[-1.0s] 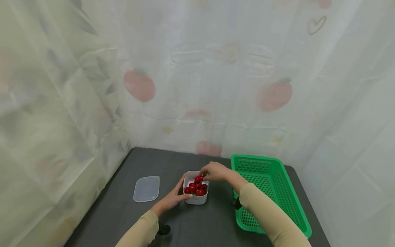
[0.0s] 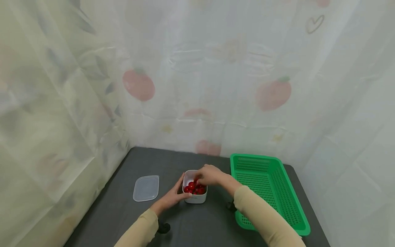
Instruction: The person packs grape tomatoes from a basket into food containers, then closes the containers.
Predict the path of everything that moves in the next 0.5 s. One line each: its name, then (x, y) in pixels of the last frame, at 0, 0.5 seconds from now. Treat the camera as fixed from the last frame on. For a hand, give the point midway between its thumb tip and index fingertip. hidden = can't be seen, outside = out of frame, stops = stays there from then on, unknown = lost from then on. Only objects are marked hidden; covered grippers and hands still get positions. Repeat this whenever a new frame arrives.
left hand: (182, 184) (174, 181)
right hand: (191, 182) (181, 181)

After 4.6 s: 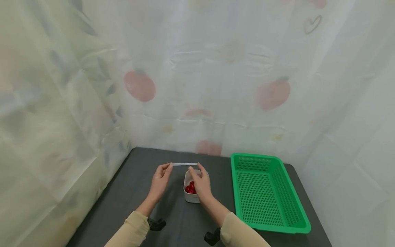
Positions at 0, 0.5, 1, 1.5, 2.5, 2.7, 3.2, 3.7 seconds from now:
translucent square plastic lid: (184, 164) (193, 166) (196, 173) (196, 179) stops
left hand: (166, 166) (176, 169) (180, 179) (181, 188) (181, 188) (180, 183) stops
right hand: (189, 166) (198, 168) (201, 178) (201, 185) (203, 187) (203, 183) stops

